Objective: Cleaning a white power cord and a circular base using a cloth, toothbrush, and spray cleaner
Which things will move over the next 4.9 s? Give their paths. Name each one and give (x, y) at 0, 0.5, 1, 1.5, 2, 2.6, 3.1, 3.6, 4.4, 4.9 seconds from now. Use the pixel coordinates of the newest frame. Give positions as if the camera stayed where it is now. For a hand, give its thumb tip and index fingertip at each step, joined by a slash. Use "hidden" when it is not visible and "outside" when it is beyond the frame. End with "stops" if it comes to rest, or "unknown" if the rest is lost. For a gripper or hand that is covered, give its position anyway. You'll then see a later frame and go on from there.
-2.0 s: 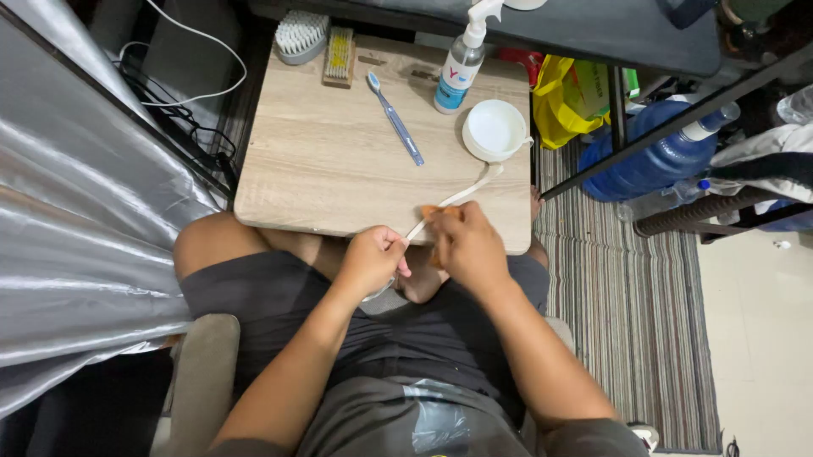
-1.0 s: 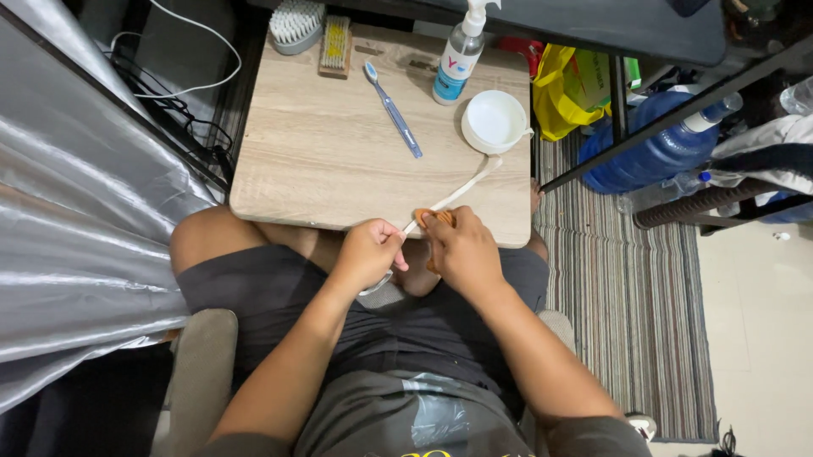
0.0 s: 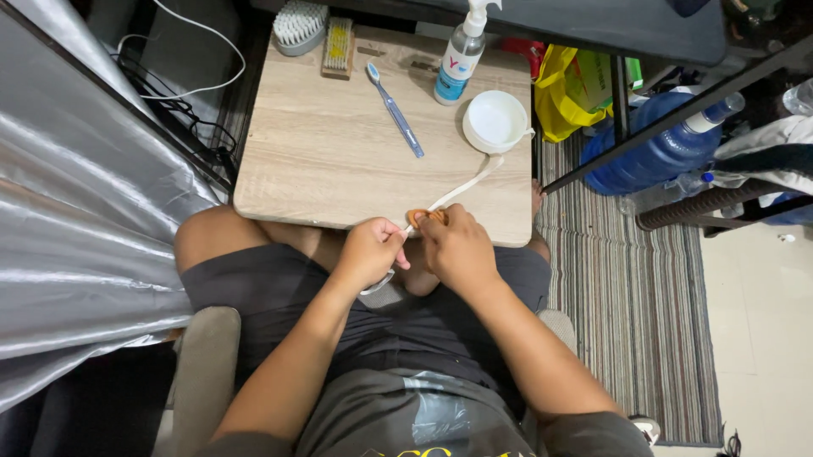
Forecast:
white flat cord: (409, 230) (419, 221) (409, 230) (418, 222) (423, 219) (423, 219) (423, 220) (423, 218) (437, 205) (441, 203)
orange cloth: (424, 220) (446, 205) (425, 223) (445, 206) (456, 225) (464, 212) (504, 228) (469, 240) (416, 243) (413, 245)
left hand: (404, 235)/(405, 241) (403, 237)/(406, 244) (405, 234)/(408, 241) (402, 236)/(405, 242) (406, 235)/(407, 239) (405, 234)/(407, 239) (406, 234)/(408, 240) (406, 234)/(407, 239) (403, 225)/(405, 228) (401, 222)/(407, 223)
right hand: (425, 232)/(423, 226) (450, 216)/(449, 204) (426, 238)/(420, 227) (446, 219)/(447, 207) (456, 226)/(463, 218) (454, 245)/(470, 224) (506, 207)/(481, 198) (465, 212)/(463, 223) (423, 240)/(438, 216) (418, 234)/(440, 243)

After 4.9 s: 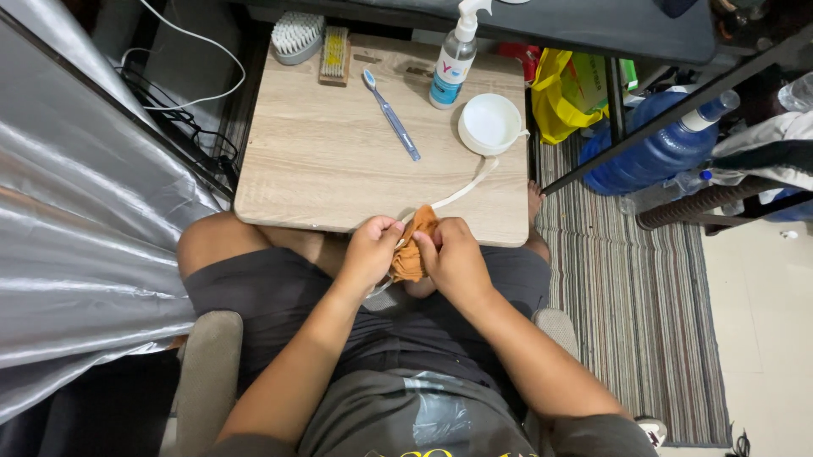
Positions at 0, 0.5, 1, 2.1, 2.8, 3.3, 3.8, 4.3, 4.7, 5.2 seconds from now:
white flat cord: (438, 204) (430, 206) (432, 205) (439, 204) (445, 201) (460, 194) (422, 215) (446, 203) (458, 192) (415, 223)
orange cloth: (412, 246) (416, 240) (415, 246) (408, 228) (408, 236) (415, 231) (473, 203) (427, 235) (420, 227) (435, 216)
left hand: (399, 224)/(405, 226) (399, 227)/(404, 228) (400, 224)/(404, 226) (400, 234)/(406, 236) (392, 236)/(392, 245) (397, 236)/(396, 239) (400, 234)/(400, 238) (409, 241)/(411, 251) (404, 240)/(411, 254) (402, 230)/(407, 246)
right hand: (416, 235)/(438, 244) (398, 260)/(435, 219) (413, 261)/(428, 242) (416, 246)/(414, 224) (411, 246)/(405, 229) (423, 239)/(416, 220) (469, 198)/(468, 192) (427, 243)/(427, 226) (417, 237)/(428, 222) (434, 222)/(449, 213)

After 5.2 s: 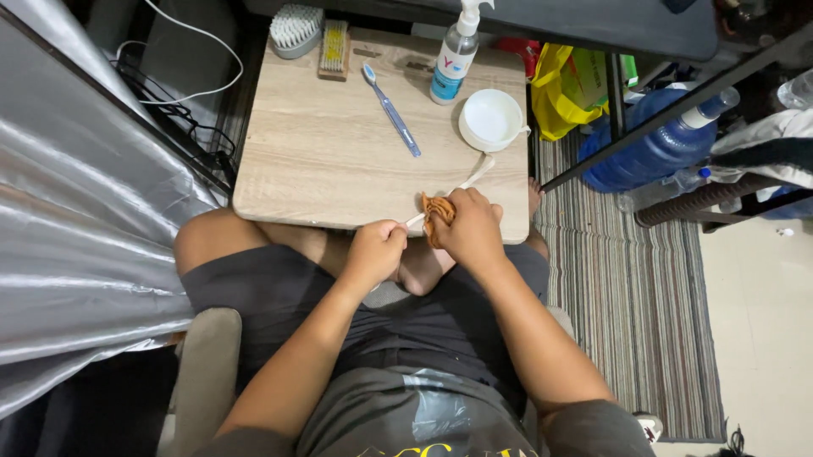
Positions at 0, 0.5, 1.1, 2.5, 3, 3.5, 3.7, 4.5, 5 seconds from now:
white flat cord: (415, 221) (461, 189) (463, 187) (456, 191) (409, 226) (459, 190) (410, 228) (464, 188) (461, 191)
orange cloth: (436, 215) (420, 218) (415, 218) (410, 218) (415, 209) (413, 220) (422, 209) (432, 225) (419, 227)
right hand: (434, 220)/(450, 211) (418, 226)/(434, 214) (413, 227)/(423, 210) (409, 225)/(416, 211) (418, 214)/(429, 205) (416, 230)/(419, 217) (427, 221)/(433, 208) (432, 225)/(428, 208) (424, 235)/(416, 195)

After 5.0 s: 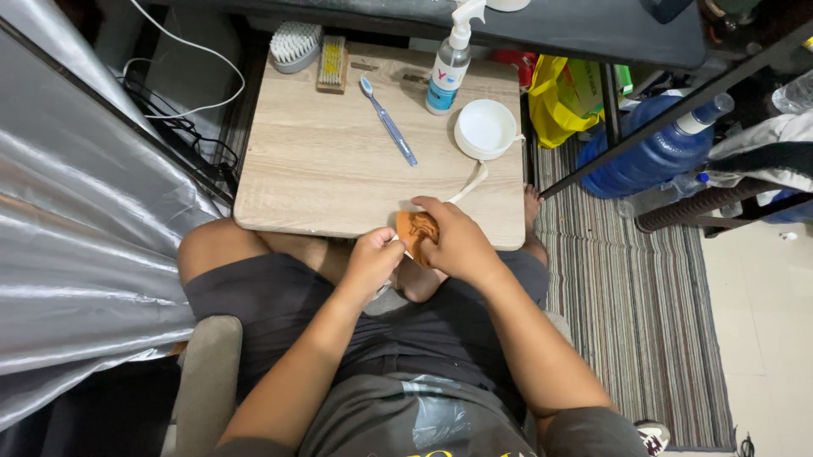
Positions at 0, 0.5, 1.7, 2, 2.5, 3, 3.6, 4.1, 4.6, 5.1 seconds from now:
white flat cord: (457, 198) (454, 196) (404, 235) (453, 202) (409, 232) (452, 206) (415, 227) (426, 220) (442, 201) (416, 210)
orange cloth: (417, 234) (418, 233) (414, 224) (406, 227) (422, 221) (408, 228) (436, 216) (476, 205) (406, 232) (456, 216)
right hand: (421, 241)/(413, 202) (423, 244)/(422, 220) (415, 233)/(416, 220) (410, 236)/(408, 223) (423, 219)/(427, 216) (409, 235)/(407, 224) (441, 213)/(440, 208) (480, 202)/(477, 193) (406, 239)/(403, 228) (458, 208)/(461, 206)

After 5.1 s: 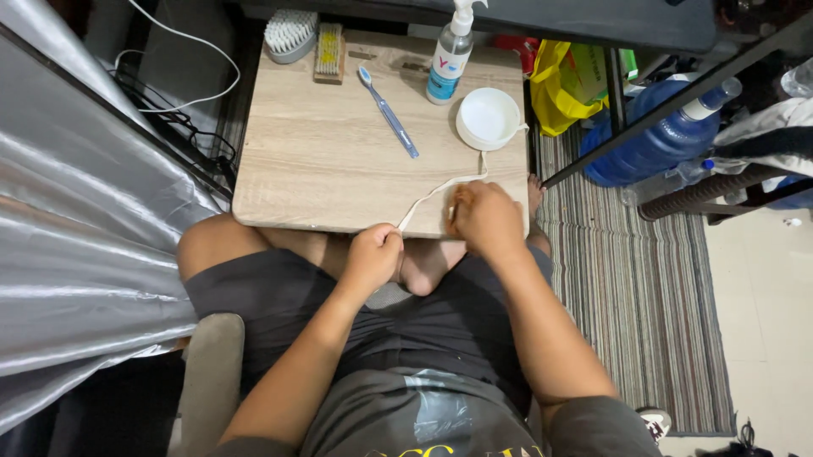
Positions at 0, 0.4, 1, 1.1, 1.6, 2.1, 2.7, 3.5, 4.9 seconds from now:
white flat cord: (418, 203) (422, 199) (438, 186) (436, 188) (440, 182) (411, 220) (411, 224) (406, 233) (410, 222)
orange cloth: (459, 208) (402, 235) (419, 223) (412, 226) (411, 221) (430, 211) (425, 215) (410, 222) (427, 213)
right hand: (461, 201)/(464, 198) (408, 237)/(399, 224) (420, 227)/(415, 214) (413, 232)/(405, 218) (415, 221)/(414, 216) (433, 208)/(431, 200) (428, 218)/(427, 210) (412, 224)/(414, 218) (431, 216)/(433, 208)

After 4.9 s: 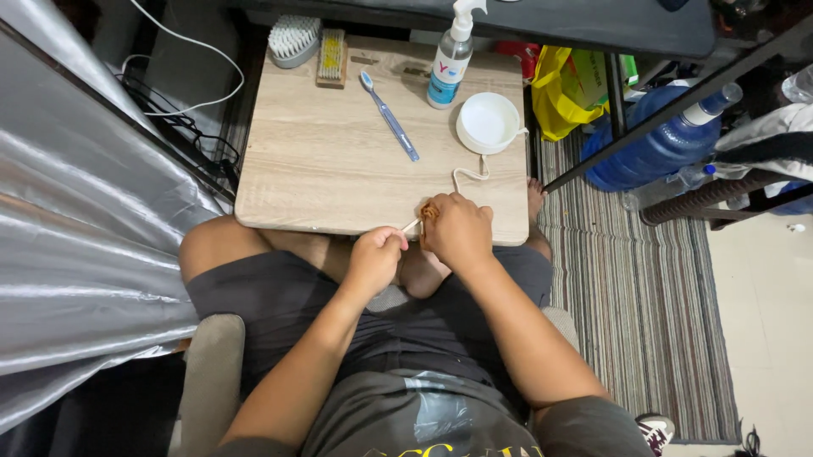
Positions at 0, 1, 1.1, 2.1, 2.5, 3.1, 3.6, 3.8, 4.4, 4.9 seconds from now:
white flat cord: (410, 226) (406, 235) (409, 230) (406, 232) (425, 221) (455, 202) (419, 227) (423, 224) (419, 226) (412, 229)
orange cloth: (427, 217) (414, 225) (421, 220) (418, 223) (454, 206) (408, 231) (442, 222) (452, 215) (454, 220) (440, 218)
right hand: (431, 220)/(433, 211) (415, 226)/(416, 220) (422, 224)/(424, 215) (419, 230)/(420, 219) (456, 206)/(458, 200) (410, 240)/(408, 225) (441, 226)/(443, 212) (454, 216)/(454, 209) (457, 217)/(444, 198) (436, 216)/(432, 204)

